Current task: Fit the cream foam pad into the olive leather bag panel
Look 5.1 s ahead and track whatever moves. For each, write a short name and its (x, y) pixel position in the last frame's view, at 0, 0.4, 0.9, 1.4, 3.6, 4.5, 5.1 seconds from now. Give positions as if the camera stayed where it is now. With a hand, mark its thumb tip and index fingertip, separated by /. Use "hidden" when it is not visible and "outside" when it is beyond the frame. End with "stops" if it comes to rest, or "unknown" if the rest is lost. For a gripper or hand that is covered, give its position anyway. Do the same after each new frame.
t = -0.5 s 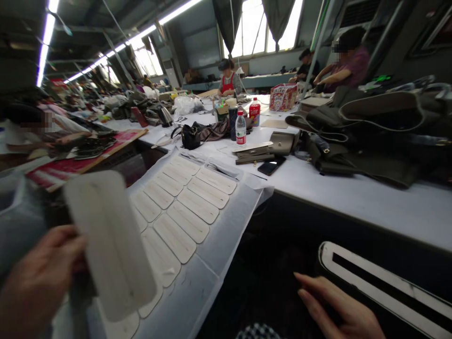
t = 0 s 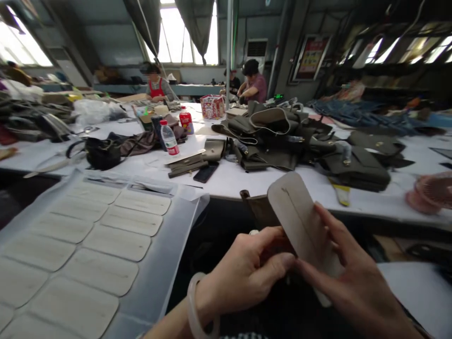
cream foam pad: (305, 234) (323, 217) (313, 225) (299, 247) (289, 253) (298, 252) (296, 253)
olive leather bag: (272, 226) (272, 226) (294, 239) (291, 262) (297, 242) (289, 246) (289, 242)
left hand: (291, 259)/(300, 246) (250, 229)/(242, 209) (265, 234)/(266, 228) (242, 236)/(248, 236) (300, 250)/(305, 263) (245, 237)/(257, 240) (243, 239)/(251, 238)
right hand: (301, 252)/(318, 207) (324, 238)/(336, 197) (323, 242)/(321, 206) (308, 256)/(283, 225) (273, 257)/(272, 250) (262, 250)/(257, 246) (261, 250)/(257, 245)

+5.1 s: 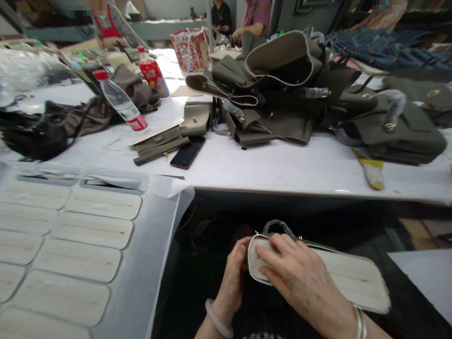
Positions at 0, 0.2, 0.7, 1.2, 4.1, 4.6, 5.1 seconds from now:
cream foam pad: (319, 274) (321, 276) (324, 275) (323, 274) hidden (310, 267) (308, 261)
olive leather bag: (311, 264) (310, 265) (312, 264) (311, 267) hidden (307, 250) (297, 243)

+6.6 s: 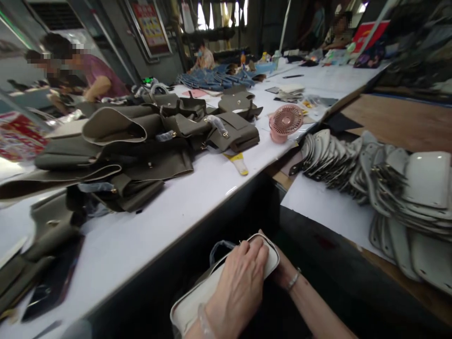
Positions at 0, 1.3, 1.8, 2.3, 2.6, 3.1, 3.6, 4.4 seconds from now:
cream foam pad: (225, 287) (234, 286) (232, 280) (233, 284) (233, 282) (225, 286) (230, 291) (236, 288)
olive leather bag: (219, 269) (234, 275) (230, 272) (231, 275) (230, 272) (223, 267) (225, 268) (233, 302)
left hand: (253, 265)/(265, 251) (254, 246)/(259, 244) (259, 240)/(263, 233) (261, 243)/(265, 241) (257, 240)/(263, 239) (209, 267)/(214, 253) (210, 274)/(213, 260) (186, 306)/(189, 283)
right hand: (260, 230)/(254, 247) (266, 237)/(256, 243) (265, 239)/(256, 241) (260, 246)/(255, 247) (256, 247)/(260, 253) (261, 239)/(251, 239) (251, 236)/(246, 219) (212, 278)/(217, 278)

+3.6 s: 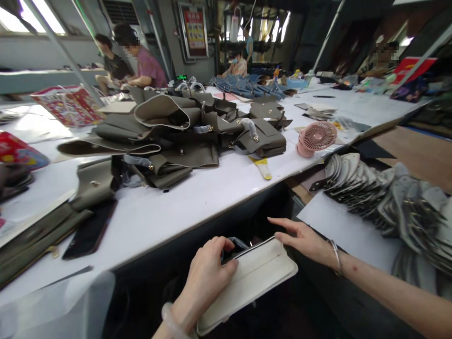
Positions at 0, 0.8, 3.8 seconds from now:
cream foam pad: (247, 283) (253, 282) (243, 275)
olive leather bag: (244, 262) (249, 295) (231, 262)
left hand: (230, 262)/(233, 251) (205, 286)/(208, 267) (263, 265)/(269, 245)
right hand: (274, 238)/(266, 222) (229, 268)/(233, 269) (240, 229)/(244, 236)

